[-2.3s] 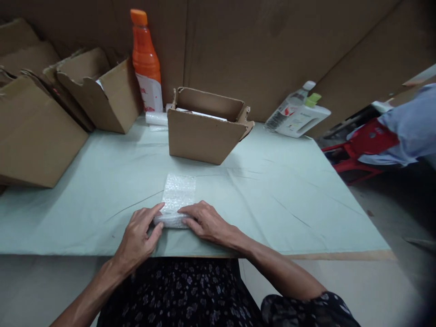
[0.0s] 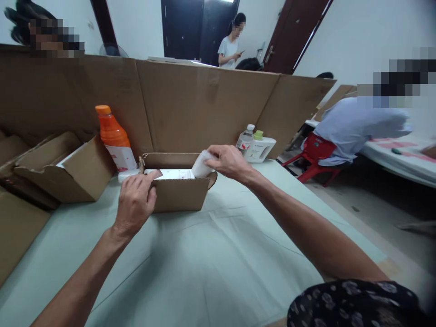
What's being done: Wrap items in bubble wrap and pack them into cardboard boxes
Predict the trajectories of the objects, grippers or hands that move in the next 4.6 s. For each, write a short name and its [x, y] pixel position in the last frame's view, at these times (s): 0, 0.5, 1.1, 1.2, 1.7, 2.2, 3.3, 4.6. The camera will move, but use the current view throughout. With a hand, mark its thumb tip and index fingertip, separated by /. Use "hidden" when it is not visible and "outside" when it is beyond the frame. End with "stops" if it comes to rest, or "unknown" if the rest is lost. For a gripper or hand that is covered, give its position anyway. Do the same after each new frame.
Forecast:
open cardboard box with white carton inside: [177, 183] [177, 183] [177, 183] [177, 183] [181, 177] [143, 218] [4, 231] [4, 231]
bubble wrap strip: [202, 164] [200, 172] hidden hidden hidden [181, 199] hidden hidden
left hand: [152, 185]/[158, 169] [153, 188]/[160, 173] [154, 188]/[159, 170] [150, 192]/[147, 170] [166, 197]/[158, 185] [118, 269]/[102, 251] [59, 295]/[28, 289] [76, 307]/[84, 290]
right hand: [208, 158]/[208, 157] [203, 172]/[205, 171] [203, 173]/[201, 176] [212, 166]/[208, 167] [212, 192]/[209, 183] [185, 221]/[180, 211] [84, 270]/[77, 254] outside/[109, 316]

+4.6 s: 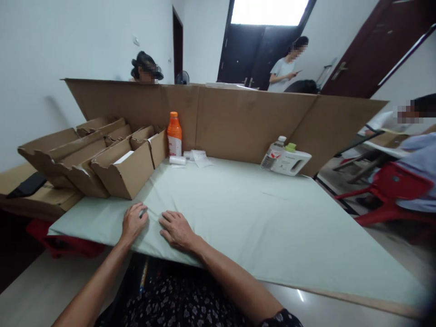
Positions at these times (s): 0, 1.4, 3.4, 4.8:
left hand: [144, 213]/[147, 210] [166, 189]/[170, 187] stops

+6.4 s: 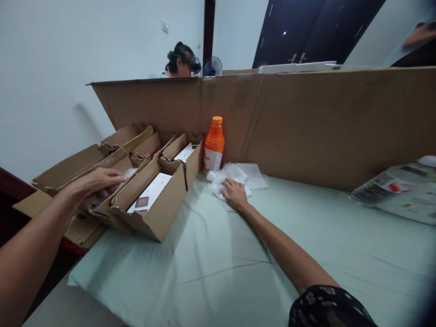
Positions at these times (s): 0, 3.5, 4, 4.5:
left hand: [124, 181]/[123, 183] [143, 139]/[138, 140] unknown
right hand: [222, 189]/[221, 183] [224, 179]/[226, 171] [223, 180]/[226, 171] [234, 179]/[237, 171]

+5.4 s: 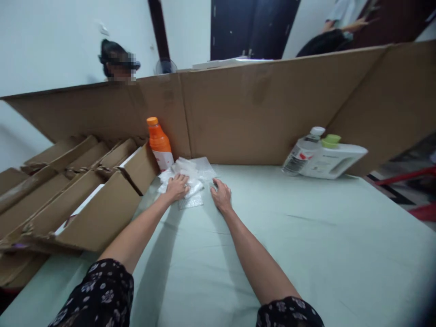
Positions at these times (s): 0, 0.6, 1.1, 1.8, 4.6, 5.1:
open cardboard box with white carton inside: [89, 213] [91, 213] [127, 246] [172, 205] hidden [164, 191]
bubble wrap strip: hidden hidden hidden hidden [200, 176] [253, 192]
left hand: [191, 186]/[190, 178] [86, 210]/[92, 193] [69, 315]/[47, 275] [158, 233]/[146, 218] unknown
right hand: [212, 187]/[211, 179] [211, 183]/[209, 182] [204, 230]/[200, 224] [209, 221]/[205, 217] [208, 177]/[205, 175] [262, 198]/[260, 197]

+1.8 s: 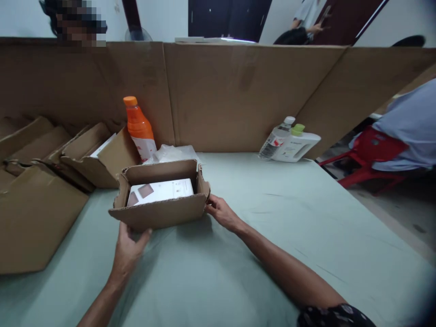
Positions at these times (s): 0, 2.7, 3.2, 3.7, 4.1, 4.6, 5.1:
open cardboard box with white carton inside: [162, 195] hidden [151, 182] [160, 179] [160, 179] [160, 179] [166, 176]
bubble wrap piece: hidden [226, 194] [226, 194] [226, 194] [229, 187] [184, 141] [185, 143]
bubble wrap strip: hidden [188, 164] [242, 176] [196, 277] [169, 245] [163, 258] [152, 228]
right hand: [202, 207]/[197, 203] [196, 164]/[193, 163] [251, 181]/[248, 180] [216, 273]/[206, 266] [224, 201]/[223, 198] [188, 140]/[185, 136] [195, 200]/[197, 178]

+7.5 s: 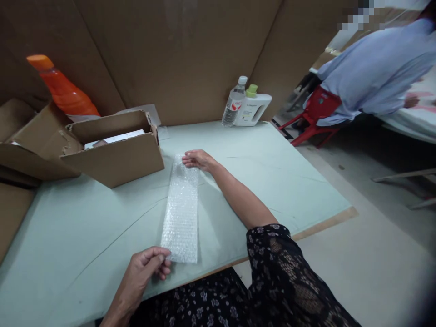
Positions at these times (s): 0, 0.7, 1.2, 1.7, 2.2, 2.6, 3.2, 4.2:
bubble wrap strip: [182, 212] [181, 205] [183, 188] [181, 190] [184, 198] [182, 197] [184, 197] [192, 205]
left hand: [166, 253]/[170, 255] [166, 248]/[172, 245] [174, 200]/[171, 191] [169, 219]/[174, 205] [172, 220]/[176, 214] [170, 225]/[176, 211] [174, 216]/[175, 201] [176, 212]/[169, 202]
right hand: [183, 155]/[183, 156] [192, 168]/[189, 168] [199, 209]/[194, 203] [186, 221]/[184, 211] [194, 218]/[189, 211] [192, 221]/[186, 215] [190, 216]/[187, 210] [198, 207]/[193, 200]

